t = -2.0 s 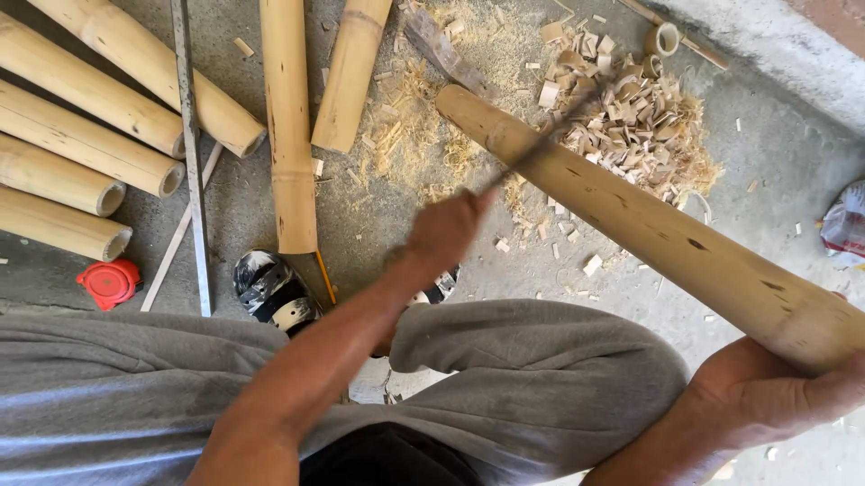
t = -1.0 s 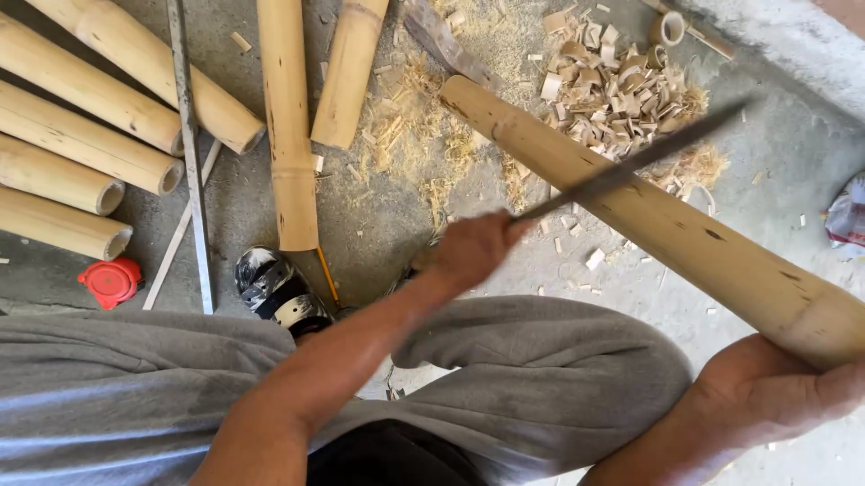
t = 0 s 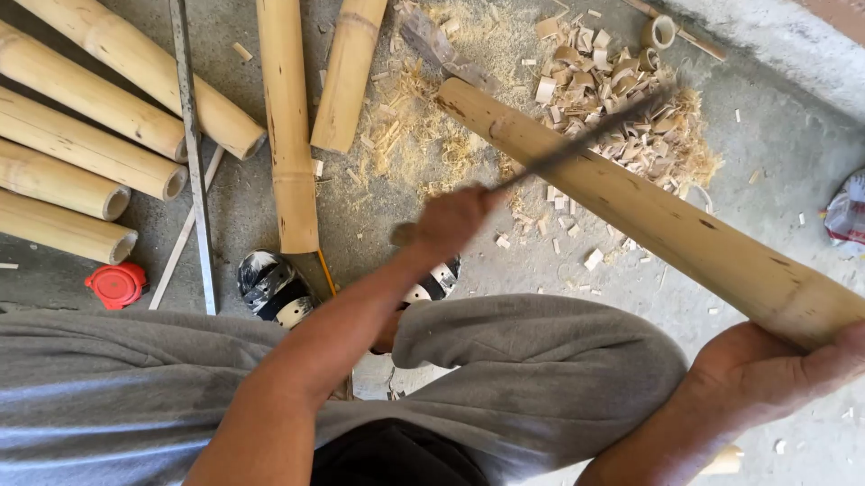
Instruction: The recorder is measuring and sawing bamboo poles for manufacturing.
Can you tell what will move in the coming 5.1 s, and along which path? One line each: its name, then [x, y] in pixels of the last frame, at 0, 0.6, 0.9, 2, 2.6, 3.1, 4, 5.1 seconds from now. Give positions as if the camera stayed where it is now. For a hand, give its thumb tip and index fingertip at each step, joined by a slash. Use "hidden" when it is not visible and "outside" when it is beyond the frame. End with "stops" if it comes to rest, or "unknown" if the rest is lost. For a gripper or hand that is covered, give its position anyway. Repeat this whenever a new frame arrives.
bamboo pole with dark spots: [622, 203] [604, 160] [595, 139] [627, 126] [613, 100] [610, 102] [608, 115] [614, 117]
machete: [554, 158] [461, 117] [484, 144] [548, 140] [532, 113] [502, 109] [545, 108] [544, 110]
left hand: [501, 205]/[480, 216] [436, 172]/[419, 193] [442, 192]/[428, 215] [492, 194]/[473, 217] [495, 159]/[485, 175] [476, 147]/[467, 173] [503, 158]/[492, 182] [507, 151]/[493, 172]

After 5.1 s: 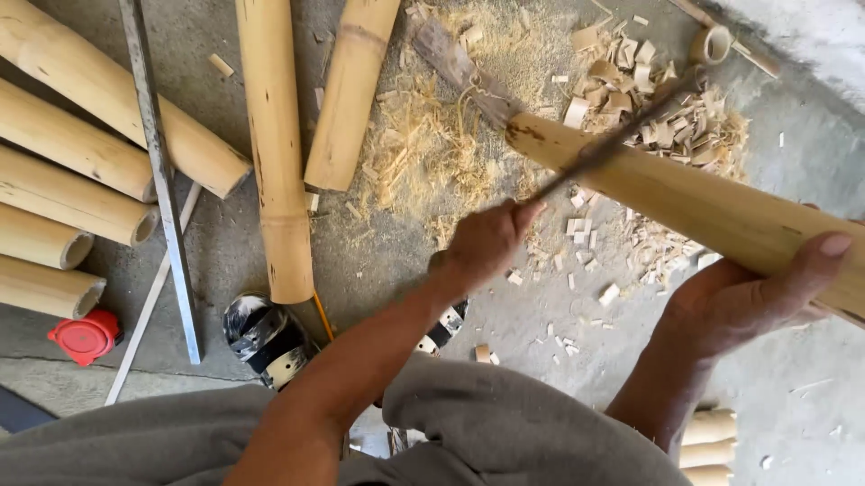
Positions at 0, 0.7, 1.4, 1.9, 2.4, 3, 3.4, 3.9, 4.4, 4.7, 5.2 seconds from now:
machete: [588, 162] [524, 151] [610, 177] [614, 162] [640, 175] [544, 165] [510, 140] [611, 180] [583, 148] [554, 159] [616, 149]
left hand: [539, 213]/[516, 221] [498, 196]/[484, 211] [544, 219]/[518, 235] [556, 225]/[528, 239] [549, 218]/[525, 234] [505, 200]/[486, 218] [486, 185]/[468, 196] [547, 225]/[519, 232] [513, 205]/[491, 226] [525, 207]/[502, 219] [527, 212]/[503, 226]
right hand: [820, 255]/[854, 236] [815, 257]/[849, 241] [810, 259]/[841, 233] [809, 257]/[844, 249] [808, 256]/[845, 251] [811, 255]/[850, 258] [822, 258]/[849, 246] [827, 253]/[855, 253] [815, 263]/[853, 267] [801, 277]/[853, 271] [793, 259]/[854, 261]

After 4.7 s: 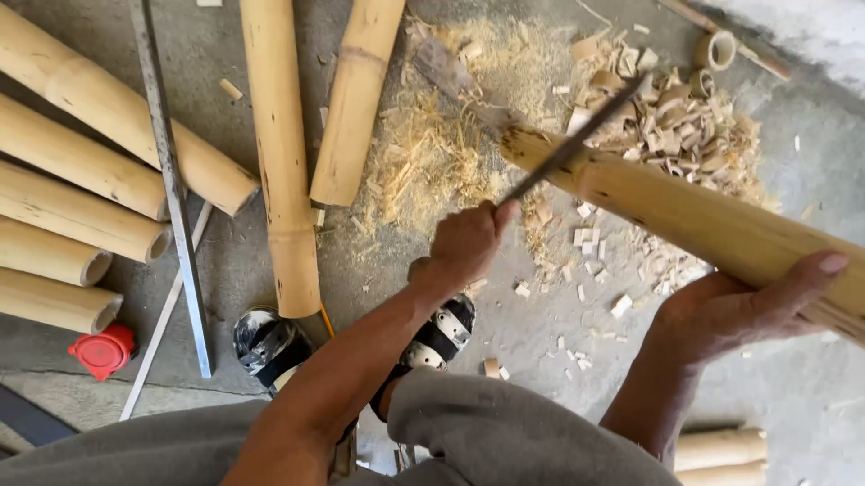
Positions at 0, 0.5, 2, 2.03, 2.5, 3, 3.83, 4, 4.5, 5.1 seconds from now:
bamboo pole with dark spots: [680, 216] [672, 188] [673, 196] [674, 196] [679, 193] [668, 192] [666, 183] [666, 166] [665, 181] [662, 187]
machete: [551, 162] [613, 151] [547, 149] [521, 144] [506, 130] [540, 142] [492, 124] [589, 137] [629, 162] [592, 156]
left hand: [524, 211]/[503, 224] [526, 216]/[504, 230] [501, 199]/[480, 214] [491, 193]/[472, 206] [484, 186]/[469, 202] [495, 194]/[478, 223] [489, 185]/[471, 203] [516, 193]/[490, 213] [536, 211]/[514, 228] [527, 214]/[505, 225]
right hand: [806, 275]/[862, 268] [796, 257]/[863, 258] [816, 253]/[854, 241] [817, 253]/[856, 242] [820, 249]/[848, 229] [807, 250]/[829, 227] [800, 227]/[828, 219] [800, 229]/[830, 217] [793, 229]/[820, 216] [803, 236]/[834, 233]

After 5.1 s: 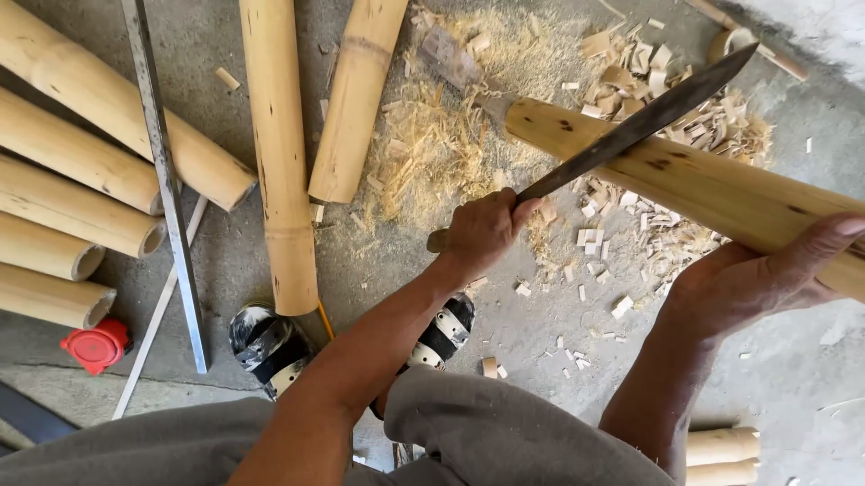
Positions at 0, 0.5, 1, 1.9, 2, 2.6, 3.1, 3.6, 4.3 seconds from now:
bamboo pole with dark spots: [680, 181] [684, 185] [702, 188] [785, 380] [757, 377] [663, 470] outside outside outside
machete: [608, 147] [502, 128] [503, 125] [517, 234] [505, 285] [284, 398] outside outside outside
left hand: [539, 205]/[514, 217] [492, 181]/[482, 205] [468, 182]/[453, 201] [434, 369]/[422, 351] [424, 416]/[412, 383] outside/[306, 475] outside outside outside
right hand: [829, 236]/[859, 234] [829, 237]/[864, 234] [832, 226]/[864, 227] outside outside unknown

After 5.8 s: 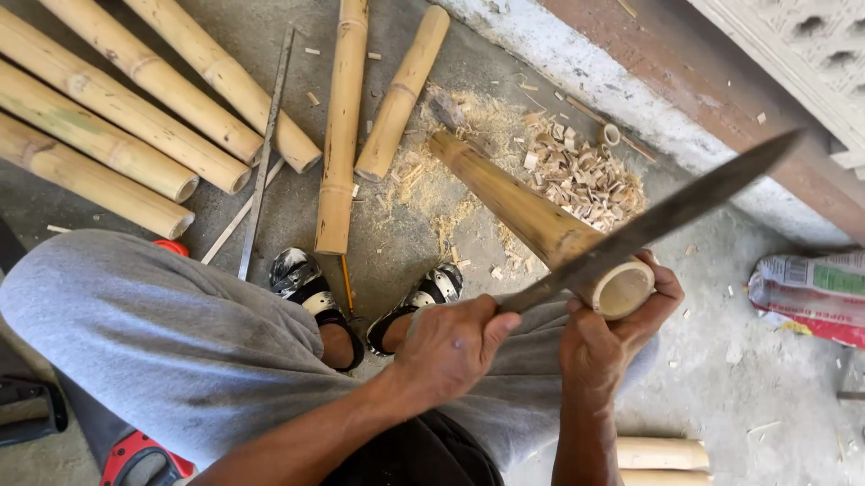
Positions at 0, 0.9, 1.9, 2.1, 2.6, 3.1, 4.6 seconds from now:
bamboo pole with dark spots: [514, 204] [522, 207] [546, 208] [547, 206] [557, 198] [567, 200] [526, 146]
machete: [615, 248] [559, 228] [591, 226] [571, 216] [647, 231] [591, 225] [155, 374]
left hand: [503, 304]/[482, 320] [488, 286]/[476, 314] [519, 262]/[498, 285] [515, 262]/[494, 276] [544, 271]/[521, 293] [512, 266]/[492, 291] [192, 409]/[181, 424]
right hand: [575, 307]/[644, 264] [602, 308]/[668, 270] [647, 291]/[707, 257] [654, 292]/[710, 259] [714, 268]/[723, 252] [722, 246]/[727, 240] [587, 114]/[643, 111]

